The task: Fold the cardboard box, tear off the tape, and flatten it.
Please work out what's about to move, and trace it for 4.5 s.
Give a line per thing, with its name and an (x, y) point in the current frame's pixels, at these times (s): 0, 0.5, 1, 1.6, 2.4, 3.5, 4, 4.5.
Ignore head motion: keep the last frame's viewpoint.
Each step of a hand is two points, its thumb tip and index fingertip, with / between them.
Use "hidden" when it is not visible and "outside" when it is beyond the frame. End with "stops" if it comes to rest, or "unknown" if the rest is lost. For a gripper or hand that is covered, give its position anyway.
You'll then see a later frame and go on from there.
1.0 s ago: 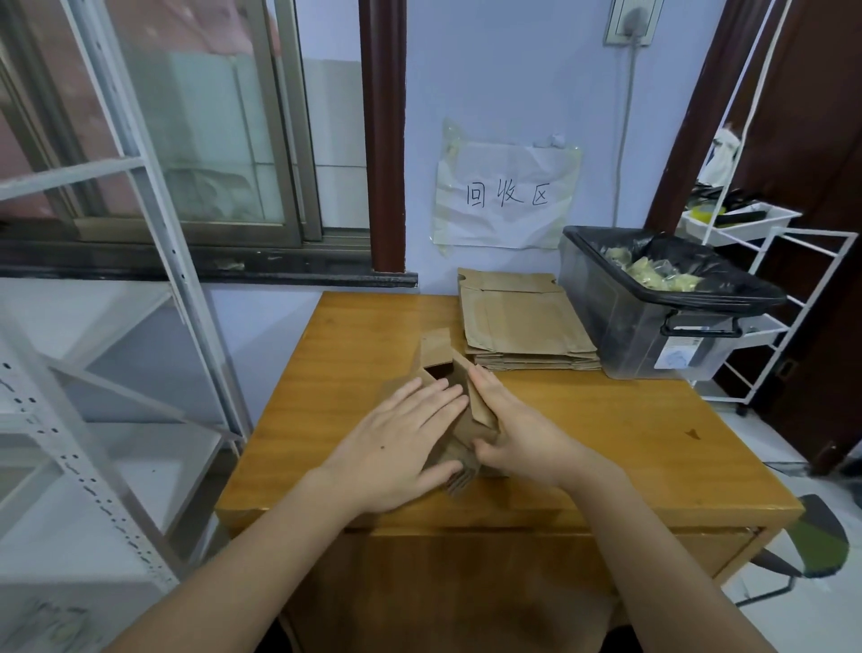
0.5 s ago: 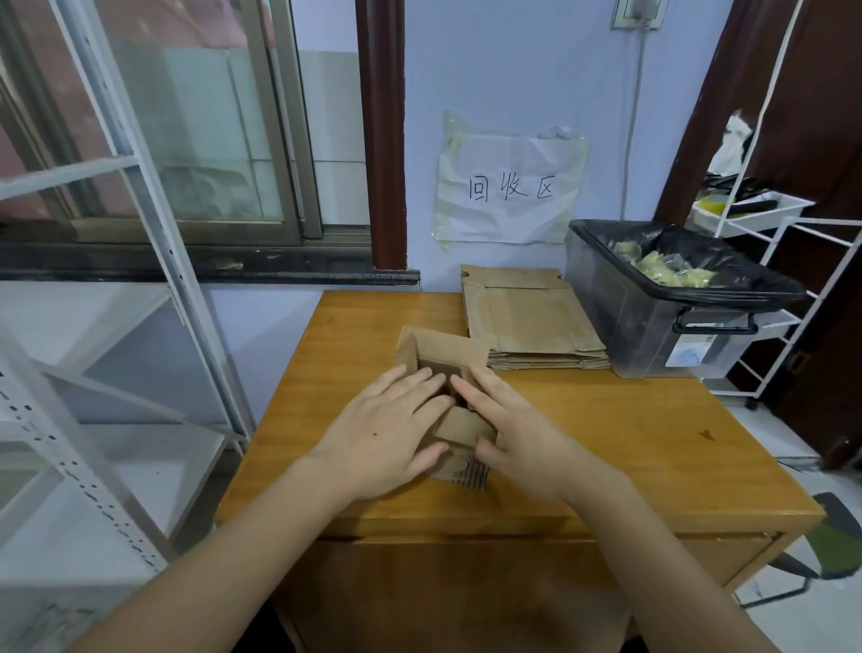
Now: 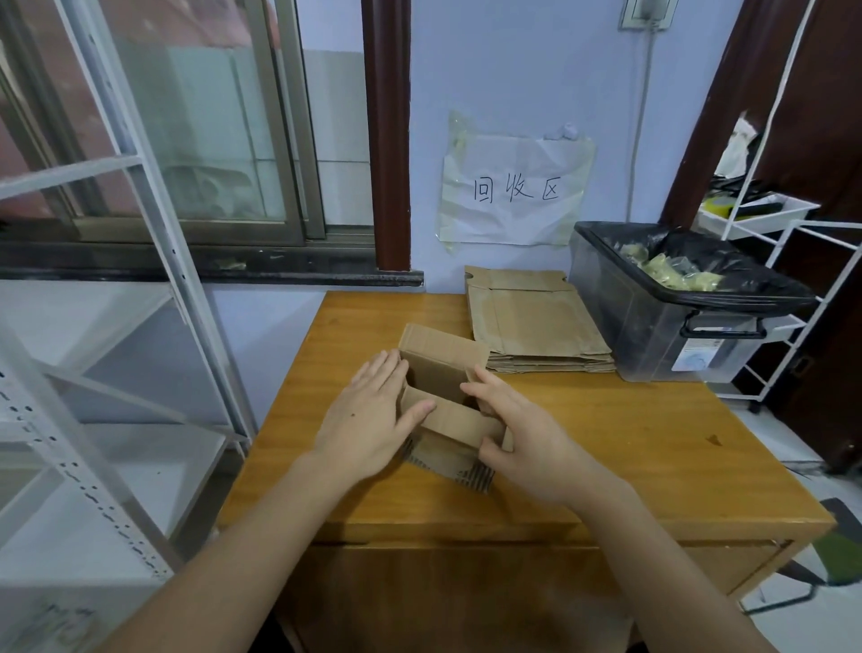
small brown cardboard box: (446, 407) (452, 403) (456, 406) (458, 367) (449, 422) (492, 444) (487, 441) (438, 439)
left hand: (430, 394)/(406, 350) (430, 407)/(407, 363) (430, 423)/(398, 363) (448, 393)/(400, 319) (404, 378)/(419, 367) (504, 461)/(476, 400) (502, 462)/(472, 404) (455, 445)/(402, 398)
right hand: (479, 440)/(459, 381) (475, 454)/(511, 373) (488, 441)/(523, 367) (504, 384)/(546, 312) (480, 388)/(490, 362) (502, 451)/(515, 397) (498, 446)/(514, 401) (474, 454)/(477, 433)

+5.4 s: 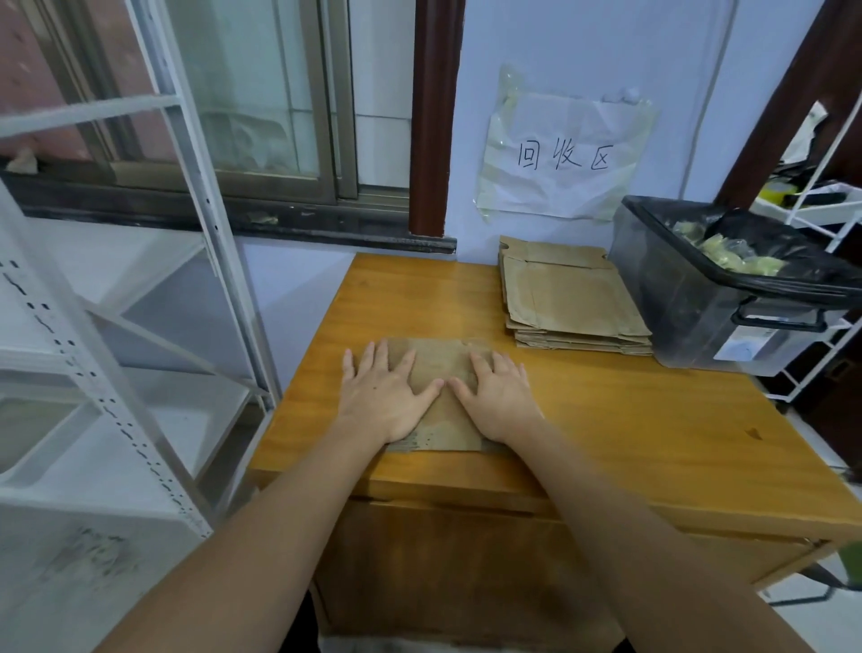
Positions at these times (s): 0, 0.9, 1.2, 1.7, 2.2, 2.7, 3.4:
small brown cardboard box: (439, 393) (433, 358) (494, 292) (561, 270) (554, 281) (553, 281) (557, 272)
left hand: (442, 375)/(410, 344) (434, 350)/(371, 296) (494, 291)/(442, 233) (564, 266)/(517, 221) (558, 275)/(545, 264) (566, 284)/(540, 266) (551, 291)/(536, 271)
right hand: (451, 375)/(473, 351) (451, 357)/(484, 307) (512, 292)/(547, 246) (579, 261)/(599, 243) (572, 272)/(576, 282) (567, 280)/(572, 284) (572, 277)/(578, 272)

